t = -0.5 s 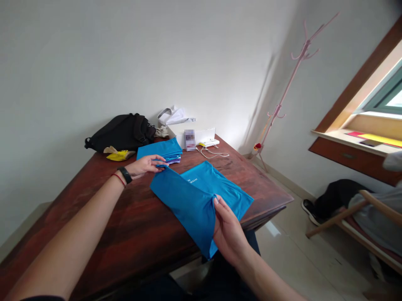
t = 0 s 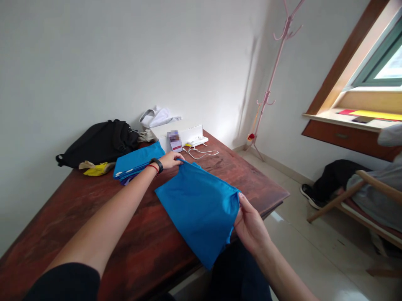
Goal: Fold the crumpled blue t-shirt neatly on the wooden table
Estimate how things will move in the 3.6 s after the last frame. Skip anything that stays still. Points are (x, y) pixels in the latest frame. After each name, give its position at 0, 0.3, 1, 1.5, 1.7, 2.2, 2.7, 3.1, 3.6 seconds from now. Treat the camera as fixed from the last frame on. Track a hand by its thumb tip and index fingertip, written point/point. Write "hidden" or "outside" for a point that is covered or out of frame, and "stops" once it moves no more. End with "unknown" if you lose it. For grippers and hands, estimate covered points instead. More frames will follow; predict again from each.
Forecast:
left hand: (184, 164)/(185, 163) (199, 163)/(198, 162) (194, 163)/(196, 163) (193, 159)/(194, 159) (193, 158)/(194, 158) (197, 162)/(198, 159) (217, 196)/(217, 181) (198, 178)/(196, 168) (201, 183)/(202, 173)
right hand: (236, 194)/(235, 196) (243, 195)/(241, 197) (249, 198)/(243, 197) (242, 195)/(244, 200) (243, 195)/(244, 199) (242, 189)/(242, 190) (220, 207)/(218, 190) (221, 209)/(218, 190) (186, 179)/(182, 171)

